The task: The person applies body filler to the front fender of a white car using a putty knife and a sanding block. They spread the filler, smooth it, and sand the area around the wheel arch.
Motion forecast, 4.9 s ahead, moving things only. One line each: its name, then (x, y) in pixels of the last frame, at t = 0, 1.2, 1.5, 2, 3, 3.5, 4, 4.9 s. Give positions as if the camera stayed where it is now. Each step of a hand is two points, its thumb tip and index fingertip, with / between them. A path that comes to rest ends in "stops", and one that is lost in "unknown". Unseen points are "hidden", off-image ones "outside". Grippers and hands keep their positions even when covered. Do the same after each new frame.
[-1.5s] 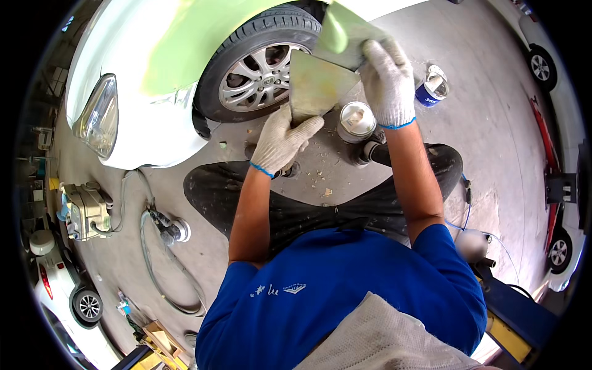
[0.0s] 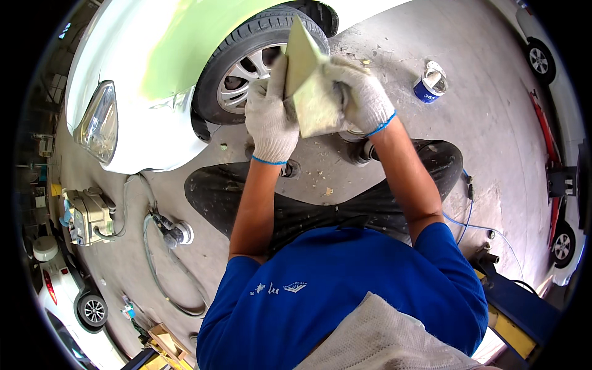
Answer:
triangular putty knife with handle: (300, 60) (298, 79) (303, 78) (301, 69) (291, 82) (294, 78) (285, 64) (306, 90)
rectangular filler spreader: (322, 104) (321, 62) (315, 50) (321, 113) (305, 67) (302, 58) (329, 81) (323, 62)
left hand: (294, 96)/(281, 60) (313, 115)/(303, 100) (318, 120)/(311, 101) (299, 93)/(283, 66) (303, 115)/(296, 108) (308, 116)/(302, 104) (294, 97)/(276, 67) (316, 124)/(310, 121)
right hand: (337, 63)/(329, 54) (335, 78)/(319, 60) (346, 59)/(330, 45) (332, 77)/(321, 71) (334, 84)/(319, 68) (340, 73)/(322, 57) (346, 63)/(343, 55) (348, 70)/(333, 56)

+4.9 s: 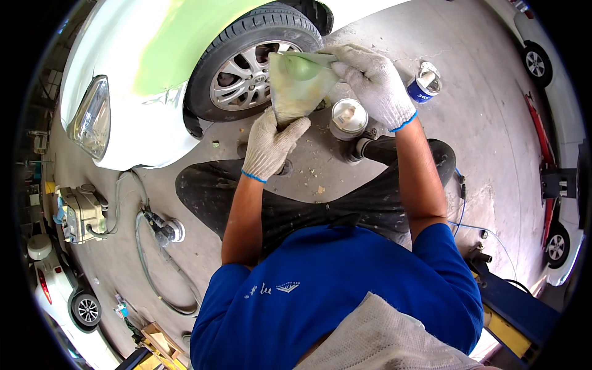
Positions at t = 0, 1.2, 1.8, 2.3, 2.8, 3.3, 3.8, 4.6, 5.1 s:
triangular putty knife with handle: (298, 87) (281, 69) (302, 86) (290, 77) (290, 68) (292, 66) (296, 73) (301, 82) (284, 65)
rectangular filler spreader: (314, 58) (341, 58) (337, 66) (318, 54) (301, 52) (319, 36) (321, 89) (331, 31) (286, 70)
left hand: (307, 121)/(301, 118) (303, 113)/(289, 89) (292, 118)/(289, 95) (299, 109)/(293, 102) (307, 107)/(300, 88) (305, 107)/(299, 90) (292, 106)/(276, 70) (309, 117)/(300, 117) (303, 107)/(291, 93)
right hand: (341, 66)/(325, 52) (355, 56)/(354, 43) (354, 51)/(349, 43) (342, 56)/(328, 45) (322, 69)/(306, 56) (349, 44)/(340, 31) (328, 58)/(319, 53) (352, 34)/(344, 22) (319, 82)/(303, 64)

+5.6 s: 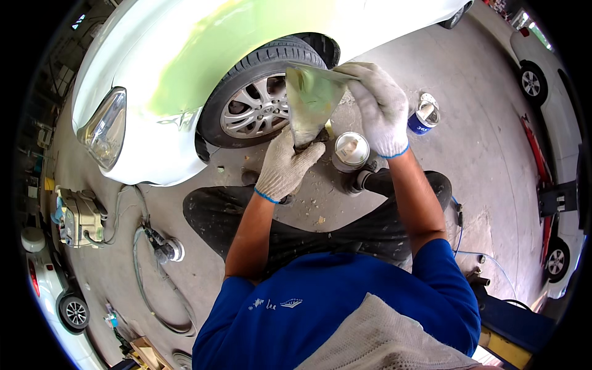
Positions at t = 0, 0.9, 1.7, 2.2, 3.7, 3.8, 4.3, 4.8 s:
triangular putty knife with handle: (312, 104) (300, 167) (320, 181) (319, 182) (264, 127) (276, 121) (290, 100) (336, 137)
rectangular filler spreader: (324, 74) (312, 77) (207, 47) (212, 58) (284, 57) (276, 80) (316, 184) (391, 132)
left hand: (321, 148)/(317, 129) (297, 190)/(294, 178) (311, 208)/(307, 200) (312, 209)/(308, 196) (277, 156)/(269, 154) (287, 152)/(279, 145) (311, 135)/(308, 125) (344, 152)/(338, 156)
right hand: (355, 81)/(342, 67) (335, 74)/(329, 63) (240, 51)/(217, 47) (233, 69)/(215, 66) (317, 67)/(311, 48) (310, 94)/(299, 76) (335, 168)/(323, 159) (396, 134)/(394, 133)

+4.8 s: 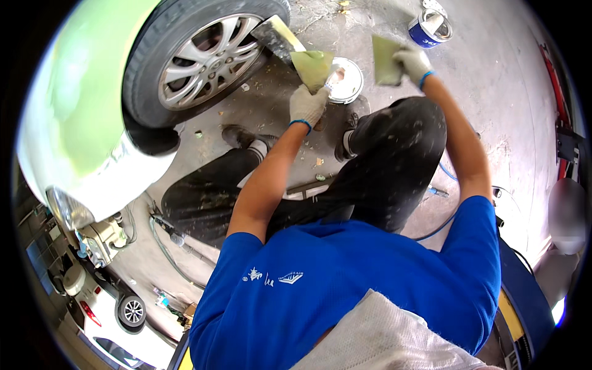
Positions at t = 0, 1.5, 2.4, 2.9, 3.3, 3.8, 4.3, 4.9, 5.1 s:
triangular putty knife with handle: (313, 69) (330, 73) stops
rectangular filler spreader: (388, 60) (346, 84) stops
long flexible metal smoothing blade: (280, 41) (280, 41) (231, 81) (155, 142) (220, 124) (155, 53) (97, 38) (106, 35) (98, 28)
left hand: (326, 91)/(321, 94) (342, 134)/(339, 127) (233, 119)/(213, 118) (157, 174)/(158, 166) (230, 144)/(217, 143) (132, 142)/(124, 109) (76, 112)/(61, 82) (84, 109)/(70, 72) (77, 104)/(61, 66)
right hand: (395, 55)/(392, 52) outside (226, 50)/(214, 36) (242, 166)/(226, 127) (219, 141)/(184, 149) (192, 5)/(163, 8) unknown

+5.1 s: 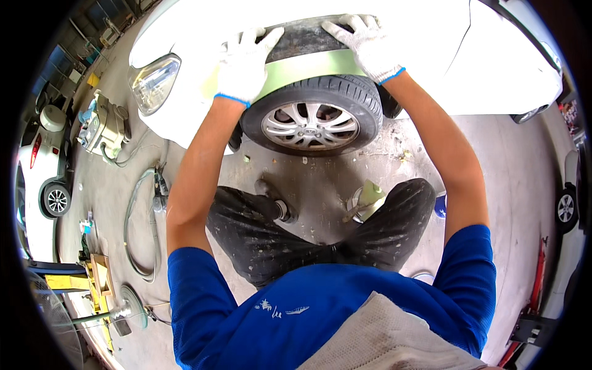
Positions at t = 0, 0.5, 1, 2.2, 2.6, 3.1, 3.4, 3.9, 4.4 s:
long flexible metal smoothing blade: (303, 38) (303, 40) (304, 39) (302, 47) (304, 46) (309, 81) (312, 90) (314, 89) (318, 91)
left hand: (255, 59)/(281, 29) (254, 63)/(282, 32) (254, 59)/(285, 30) (252, 67)/(280, 37) (254, 57)/(284, 26) (266, 95)/(291, 66) (279, 104)/(297, 85) (284, 98)/(302, 83) (279, 103)/(301, 85)
right hand: (357, 38)/(323, 23) (353, 41)/(326, 26) (350, 40)/(324, 24) (349, 47)/(323, 33) (348, 41)/(324, 26) (347, 73)/(326, 61) (350, 88)/(330, 79) (350, 90)/(332, 82) (360, 92)/(341, 79)

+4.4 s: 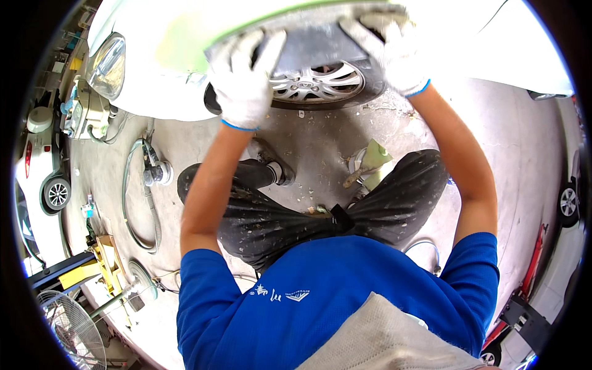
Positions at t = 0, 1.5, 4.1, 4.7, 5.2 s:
long flexible metal smoothing blade: (309, 40) outside hidden hidden (311, 60)
right hand: (368, 42)/(340, 24) outside unknown

